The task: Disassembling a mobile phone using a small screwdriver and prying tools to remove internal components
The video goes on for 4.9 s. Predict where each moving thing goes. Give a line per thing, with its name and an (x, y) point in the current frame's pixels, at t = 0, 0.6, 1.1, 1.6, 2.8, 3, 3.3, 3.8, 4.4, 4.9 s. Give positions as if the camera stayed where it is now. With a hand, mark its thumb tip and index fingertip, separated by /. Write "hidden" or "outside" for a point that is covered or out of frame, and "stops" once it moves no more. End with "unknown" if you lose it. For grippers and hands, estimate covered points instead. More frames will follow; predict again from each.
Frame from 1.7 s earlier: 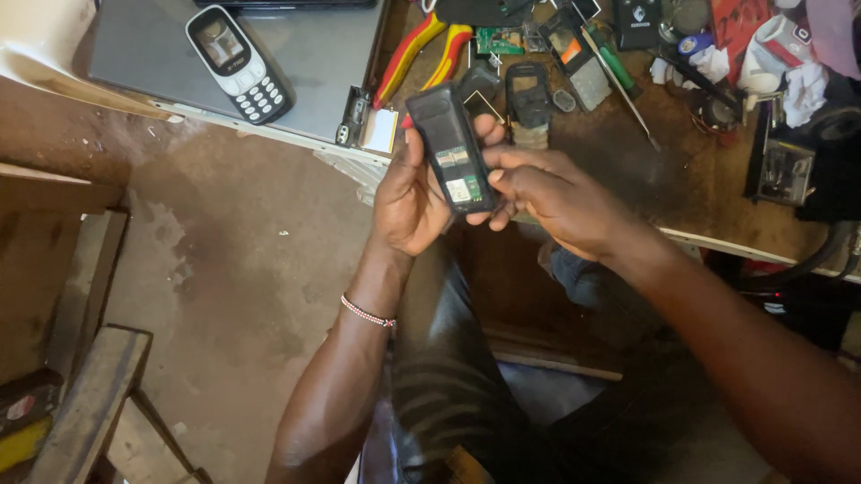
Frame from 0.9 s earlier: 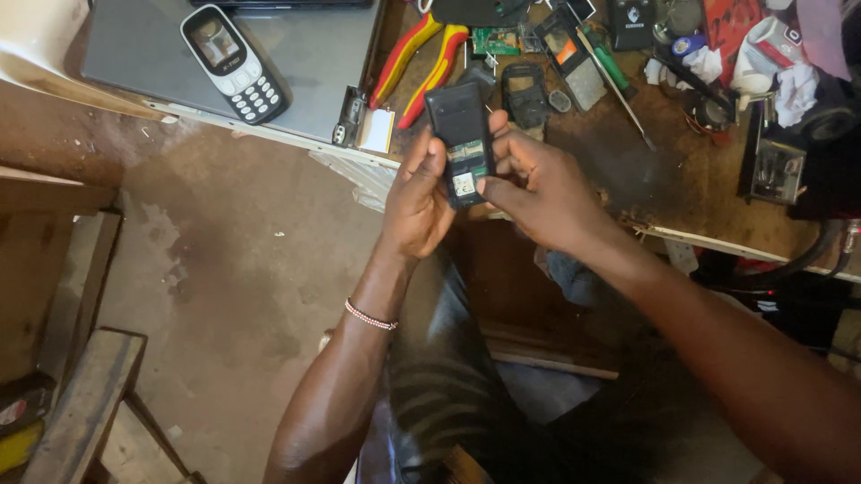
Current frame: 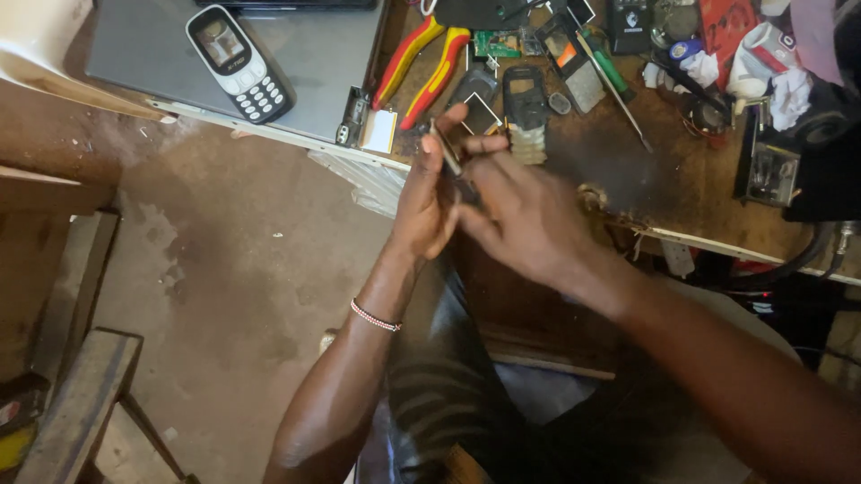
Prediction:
black mobile phone with exposed internals: (455, 168) (463, 187) (444, 171) (463, 181) (460, 179) (463, 178) (462, 180) (456, 187) (463, 188) (463, 190)
metal prying spudger: (615, 91) (615, 91) (615, 91) (615, 91) (627, 117) (577, 130) (575, 126) (585, 95) (596, 88) (508, 156)
black plastic inner cover: hidden hidden (441, 137) (463, 148) (455, 145) (456, 146) (456, 148) (451, 153) (463, 159) (467, 170)
left hand: (428, 140)/(463, 110) (424, 143)/(497, 151) (397, 127)/(489, 130) (417, 135)/(502, 135) (418, 137)/(490, 135) (417, 138)/(490, 134) (414, 140)/(493, 148) (410, 138)/(490, 167) (421, 142)/(495, 157) (427, 140)/(494, 170)
right hand: (462, 208)/(467, 178) (482, 189)/(485, 138) (512, 188)/(507, 179) (648, 123)/(650, 96) (541, 123)/(551, 122) (510, 139)/(522, 129) (511, 129)/(524, 124) (533, 104)/(522, 113) (573, 82)/(545, 107) (487, 167)/(489, 159)

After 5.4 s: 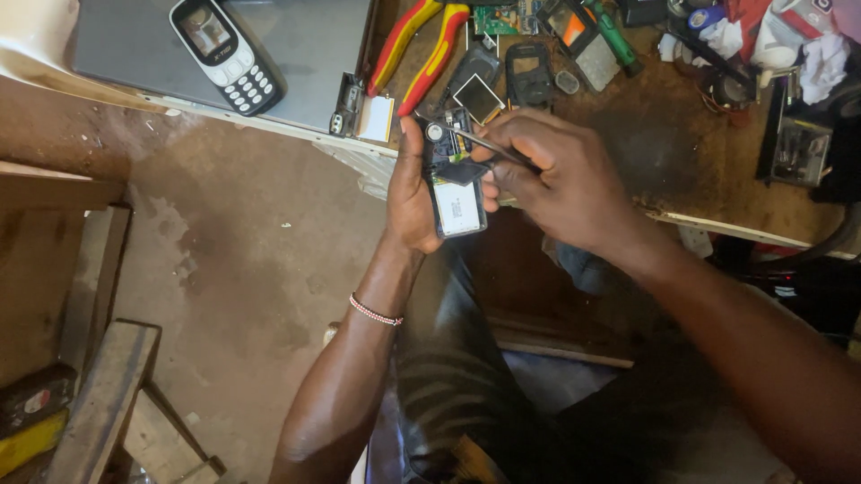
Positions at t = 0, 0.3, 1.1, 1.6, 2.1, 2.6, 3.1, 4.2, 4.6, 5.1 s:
black mobile phone with exposed internals: (453, 175) (455, 176) (417, 157) (426, 161) (418, 156) (398, 147) (395, 142) (401, 145) stops
metal prying spudger: (509, 155) (508, 157) (617, 34) (585, 60) (498, 116) (498, 126) (500, 131) (513, 122) (513, 121) (523, 116)
black plastic inner cover: (461, 172) (469, 176) (577, 30) (475, 80) stops
left hand: (405, 127)/(486, 150) (408, 127)/(483, 138) (412, 134)/(431, 114) (385, 120)/(442, 116) (362, 119)/(441, 110) (338, 114)/(420, 101) (342, 115)/(408, 106) (353, 111)/(426, 95) (357, 111)/(428, 100) (360, 112)/(432, 99)
right hand: (496, 163)/(483, 152) (504, 164)/(488, 154) (598, 56)/(612, 45) (559, 78)/(561, 65) (486, 137)/(492, 124) (490, 144)/(496, 127) (493, 143)/(502, 137) (498, 136)/(505, 124) (498, 134)/(513, 126) (506, 127)/(516, 120)

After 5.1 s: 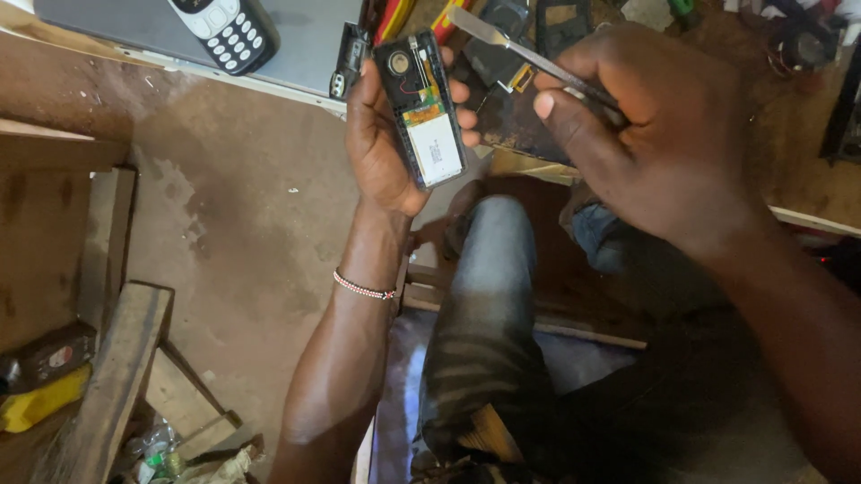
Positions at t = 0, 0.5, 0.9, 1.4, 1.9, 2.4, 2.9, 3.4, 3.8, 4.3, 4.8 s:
black mobile phone with exposed internals: (418, 109) (420, 109) (420, 109) (422, 107) (424, 114) (423, 108) (413, 107) (417, 105) (410, 109) (431, 116) (455, 125)
metal prying spudger: (565, 77) (552, 92) (547, 96) (557, 95) (576, 96) (592, 91) (606, 97) (604, 82) (558, 99) (558, 86) (583, 69)
left hand: (367, 68)/(451, 54) (369, 70)/(447, 63) (371, 69)/(442, 65) (372, 71)/(447, 73) (375, 69)/(457, 57) (375, 68)/(456, 54) (362, 65)/(443, 51) (364, 65)/(446, 50) (357, 68)/(433, 54) (378, 76)/(458, 68) (399, 78)/(493, 76)
right hand: (544, 91)/(556, 83) (534, 107)/(552, 90) (533, 112)/(548, 94) (543, 113)/(559, 97) (566, 105)/(579, 97) (581, 104)/(597, 92) (599, 113)/(607, 95) (601, 96)/(615, 83) (560, 112)/(570, 94) (555, 103)/(563, 95) (571, 86)/(547, 118)

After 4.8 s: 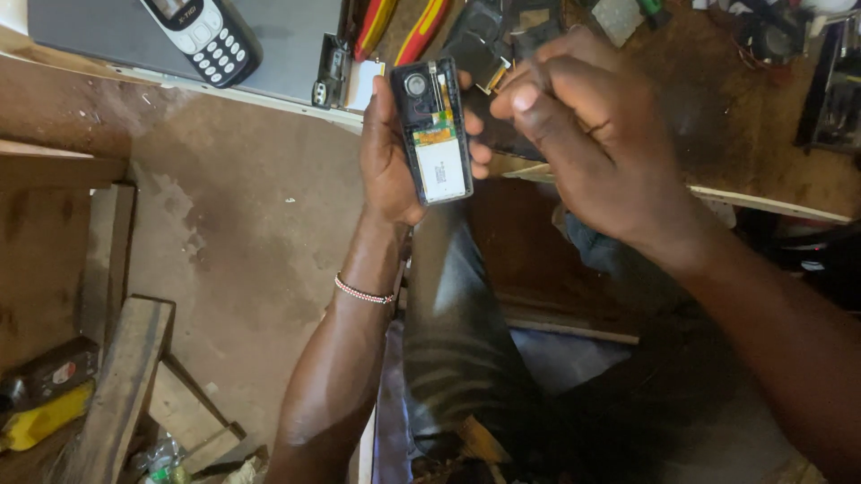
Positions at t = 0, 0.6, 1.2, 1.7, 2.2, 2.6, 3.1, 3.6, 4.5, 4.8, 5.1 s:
black mobile phone with exposed internals: (432, 132) (432, 140) (438, 143) (445, 153) (444, 156) (438, 148) (439, 147) (438, 145) (430, 144) (426, 141) (427, 137)
metal prying spudger: (538, 74) (566, 98) (560, 102) (574, 60) (569, 63) (565, 72) (563, 72) (562, 71) (543, 83) (532, 102) (537, 99)
left hand: (376, 89)/(467, 84) (366, 98)/(461, 100) (375, 103)/(469, 102) (385, 102)/(484, 119) (384, 101)/(485, 121) (374, 99)/(474, 111) (375, 96)/(474, 110) (371, 98)/(475, 106) (369, 88)/(461, 99) (362, 83)/(453, 98) (368, 84)/(454, 88)
right hand: (526, 90)/(511, 121) (501, 107)/(490, 102) (498, 107)/(494, 105) (548, 47)/(523, 79) (555, 36)/(524, 83) (517, 79)/(505, 112) (525, 75)/(505, 114) (530, 69)/(507, 108) (501, 98)/(493, 133) (497, 103)/(488, 143) (509, 93)/(493, 132)

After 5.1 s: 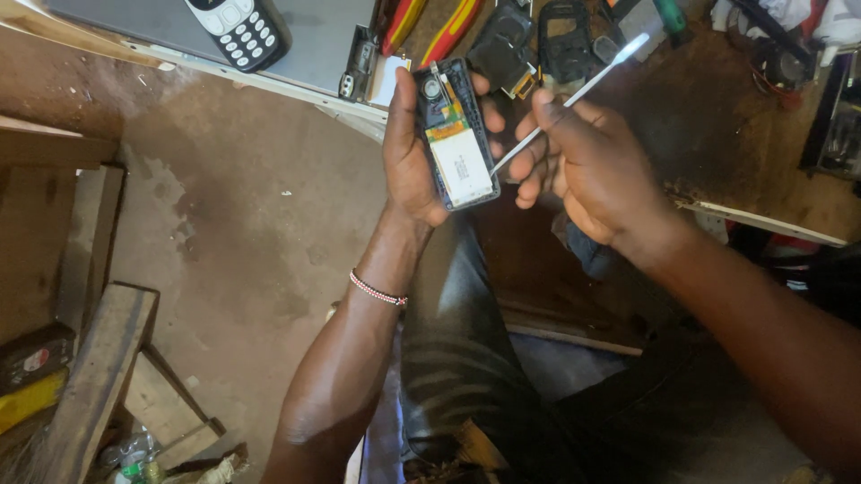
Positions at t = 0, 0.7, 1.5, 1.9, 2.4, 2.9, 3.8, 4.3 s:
metal prying spudger: (569, 104) (587, 85) (577, 90) (558, 112) (561, 103) hidden hidden hidden
left hand: (399, 78)/(486, 87) (406, 75)/(491, 91) (415, 78)/(505, 101) (414, 77)/(504, 99) (412, 76)/(502, 95) (411, 80)/(496, 92) (431, 88)/(468, 86) (416, 85)/(462, 73)
right hand: (542, 96)/(521, 134) (541, 102)/(528, 133) (546, 90)/(530, 129) (543, 98)/(523, 140) (554, 88)/(530, 133) (739, 15)/(692, 61) (676, 57)/(676, 43) (598, 59)/(583, 45)

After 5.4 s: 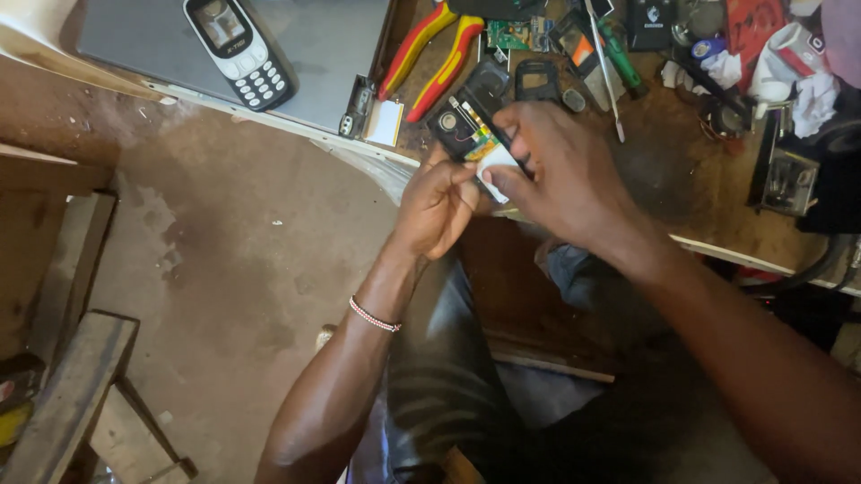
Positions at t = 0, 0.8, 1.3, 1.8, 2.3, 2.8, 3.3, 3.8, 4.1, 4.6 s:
black mobile phone with exposed internals: (478, 145) (454, 163) (439, 164) (436, 164) (437, 164) (438, 164) (434, 165) (407, 173) stops
small circuit board with silver shields: hidden hidden hidden (544, 41) (561, 14) (555, 23) (532, 38) (523, 42) (522, 45) (513, 49)
left hand: (473, 169)/(474, 127) (470, 151)/(457, 117) (437, 138)/(449, 116) (429, 138)/(451, 115) (430, 139)/(453, 115) (431, 136)/(453, 116) (409, 128)/(455, 116) (378, 144)/(444, 116) stops
right hand: (491, 174)/(500, 125) (542, 52)/(562, 41) (540, 45)/(542, 24) (556, 29)/(551, 32) outside outside/(591, 10) outside/(586, 15) (545, 28)/(551, 26) (542, 32)/(543, 30) (528, 39)/(527, 37)

